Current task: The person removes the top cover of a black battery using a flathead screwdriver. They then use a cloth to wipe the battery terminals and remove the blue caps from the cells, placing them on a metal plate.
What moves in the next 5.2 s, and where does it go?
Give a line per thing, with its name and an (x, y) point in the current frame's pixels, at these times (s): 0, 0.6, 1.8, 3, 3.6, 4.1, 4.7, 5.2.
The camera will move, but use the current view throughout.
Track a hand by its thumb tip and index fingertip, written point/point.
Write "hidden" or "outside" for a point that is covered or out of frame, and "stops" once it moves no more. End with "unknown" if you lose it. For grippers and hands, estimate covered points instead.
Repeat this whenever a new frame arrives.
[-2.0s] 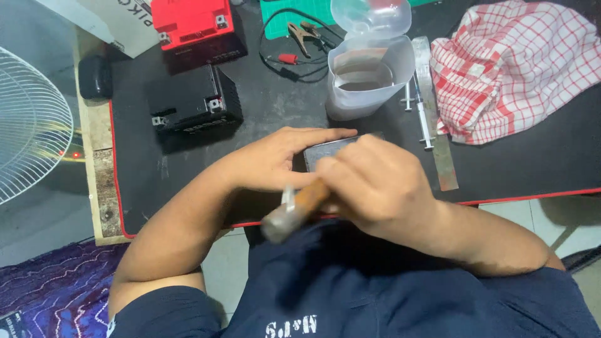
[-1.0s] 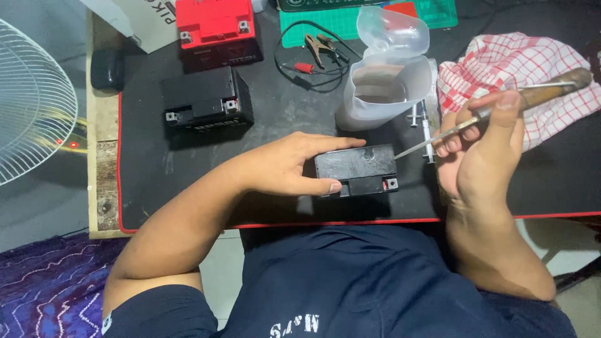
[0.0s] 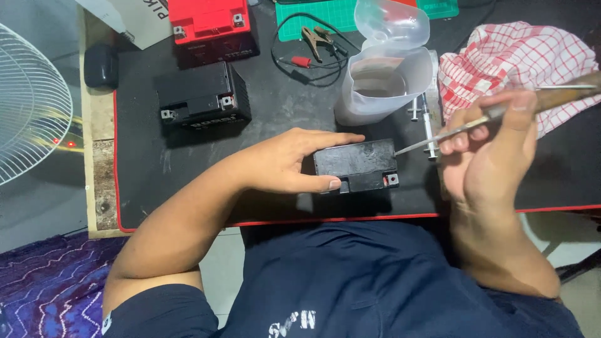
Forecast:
wooden-handled flathead screwdriver: (498, 111) (502, 123) (500, 133) (504, 124) (482, 178) (501, 132) (493, 132) (494, 186)
left hand: (336, 184)/(361, 138) (336, 185)/(361, 139) (318, 160)/(354, 139) (319, 159)/(354, 138) (318, 160)/(354, 140) stops
right hand: (528, 95)/(488, 108) (529, 112)/(494, 116) (530, 126)/(497, 124) (534, 116)/(493, 118) (452, 176)/(453, 152) (532, 120)/(495, 119) (523, 121)/(487, 124) (508, 200)/(542, 158)

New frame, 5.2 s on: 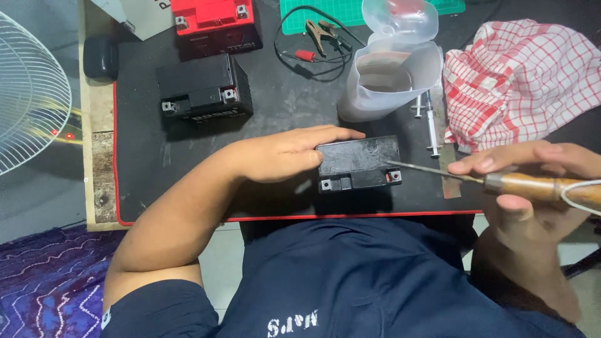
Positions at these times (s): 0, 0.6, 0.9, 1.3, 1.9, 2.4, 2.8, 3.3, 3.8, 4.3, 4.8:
wooden-handled flathead screwdriver: (498, 183) (502, 194) (499, 191) (511, 204) (504, 178) (585, 123) (540, 96) (511, 89) (519, 97) (497, 131) (481, 141)
left hand: (317, 157)/(357, 137) (321, 156)/(357, 137) (321, 156)/(357, 135) (324, 154)/(359, 133) (338, 161)/(364, 135) (347, 196)/(377, 132) (342, 191)/(378, 133) stops
right hand: (512, 198)/(548, 156) (506, 202)/(541, 180) (503, 197)/(539, 185) (508, 214)/(534, 205) (499, 183)/(490, 171) (588, 137)/(564, 149) outside/(556, 82) (591, 56)/(518, 74) (500, 99)/(520, 114) (575, 87)/(543, 120) (542, 106)/(523, 135)

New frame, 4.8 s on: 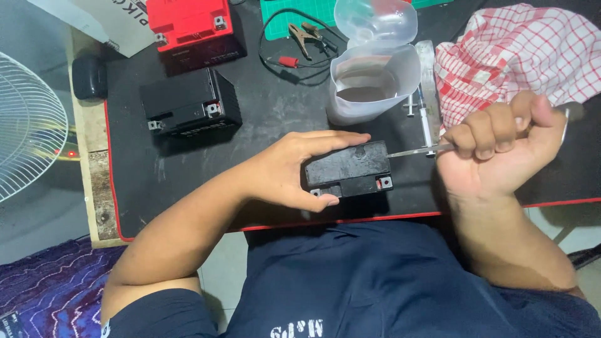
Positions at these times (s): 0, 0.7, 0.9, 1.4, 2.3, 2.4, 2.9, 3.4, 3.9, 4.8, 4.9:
wooden-handled flathead screwdriver: (474, 141) (487, 144) (490, 155) (491, 161) (474, 151) (475, 152) (480, 143) (553, 153) (480, 173) (414, 168) (414, 169)
flat black battery cover: (347, 163) (347, 163) (347, 163) (347, 163) (346, 163) (347, 162) (335, 155) (285, 110) (296, 130) (304, 117) (304, 117)
left hand: (334, 201)/(364, 139) (340, 182)/(364, 139) (341, 182)/(365, 139) (340, 182)/(365, 139) (341, 186)/(363, 140) (341, 187)/(363, 139) (328, 181)/(342, 143) (282, 132)/(254, 139) (297, 142)/(276, 123) (297, 186)/(276, 182) (295, 186)/(277, 184)
right hand: (537, 102)/(518, 133) (570, 103)/(543, 135) (578, 120)/(546, 150) (575, 126)/(545, 158) (531, 118)/(520, 143) (534, 117)/(523, 140) (542, 106)/(531, 132) (595, 144)/(570, 120) (508, 192)/(483, 174) (403, 175)/(406, 160) (403, 175)/(405, 162)

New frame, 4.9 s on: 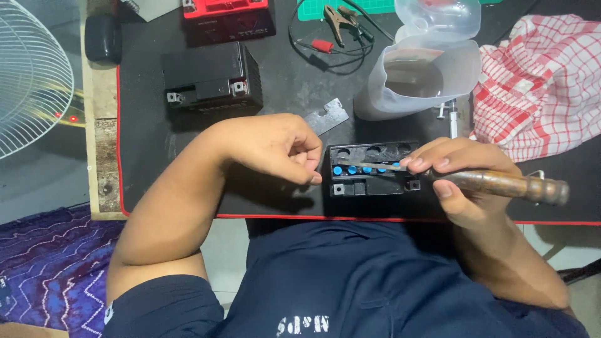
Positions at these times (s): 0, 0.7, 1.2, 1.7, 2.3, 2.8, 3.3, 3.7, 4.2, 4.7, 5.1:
wooden-handled flathead screwdriver: (451, 177) (407, 236) (371, 256) (368, 260) (368, 259) (365, 257) (363, 253) (366, 257) (369, 249) (369, 259) (371, 254)
left hand: (317, 179)/(297, 175) (325, 162)/(301, 163) (331, 183)/(311, 151) (333, 180)/(330, 148) (333, 180)/(333, 148) (333, 178)/(333, 148) stops
right hand: (437, 182)/(441, 168) (388, 243)/(388, 226) (352, 258)/(359, 258) (350, 247)/(350, 250) (353, 253)/(368, 259) (347, 253)/(359, 256) (346, 243)/(343, 245) (346, 250)/(341, 248) (348, 246)/(355, 246) (350, 260)/(367, 261) (352, 266)/(361, 257)

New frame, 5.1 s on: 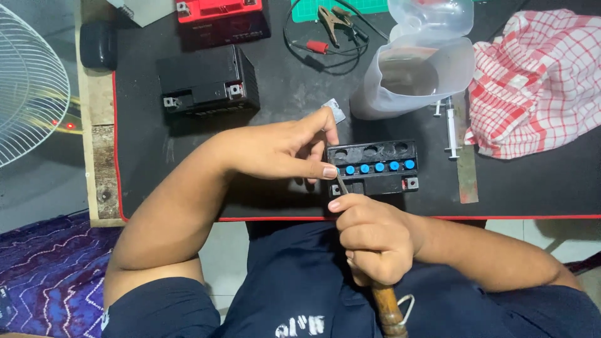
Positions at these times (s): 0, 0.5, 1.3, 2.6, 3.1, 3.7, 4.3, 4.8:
wooden-handled flathead screwdriver: (372, 253) (400, 244) (386, 248) (519, 151) (573, 168) (588, 153) hidden hidden
red and white checkered cloth: (533, 83) (533, 83) (533, 83) (533, 83) (533, 83) (533, 83) (533, 83) (536, 117)
left hand: (333, 174)/(330, 150) (347, 182)/(346, 145) (348, 203)/(360, 147) (343, 202)/(362, 146) (349, 200)/(390, 163) (353, 192)/(369, 173) (354, 193)/(356, 174) (353, 190)/(359, 170)
right hand: (353, 266)/(362, 257) (374, 257)/(379, 261) (344, 257)/(352, 250) (546, 153)/(531, 145) outside (581, 166)/(579, 140) (526, 102)/(557, 52) unknown

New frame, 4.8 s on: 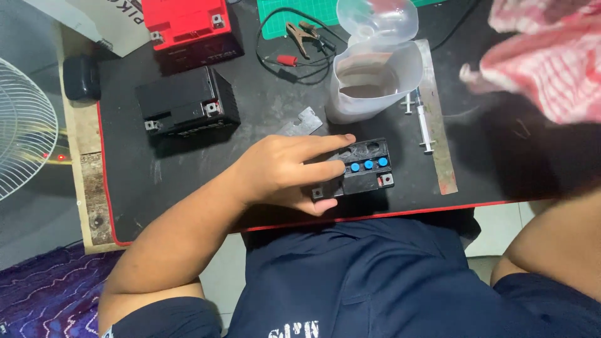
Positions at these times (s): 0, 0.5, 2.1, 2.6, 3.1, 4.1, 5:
red and white checkered cloth: (481, 106) (453, 185) (416, 148) (548, 84) (515, 26) stops
white plastic syringe: (424, 126) (424, 126) (424, 126) (424, 126) (424, 126) (453, 162) (388, 175)
left hand: (332, 192)/(334, 173) (326, 213)/(314, 163) (319, 214)/(337, 137) (321, 213)/(336, 145) (321, 211)/(335, 145) (320, 215)/(335, 148) (302, 169)/(321, 138)

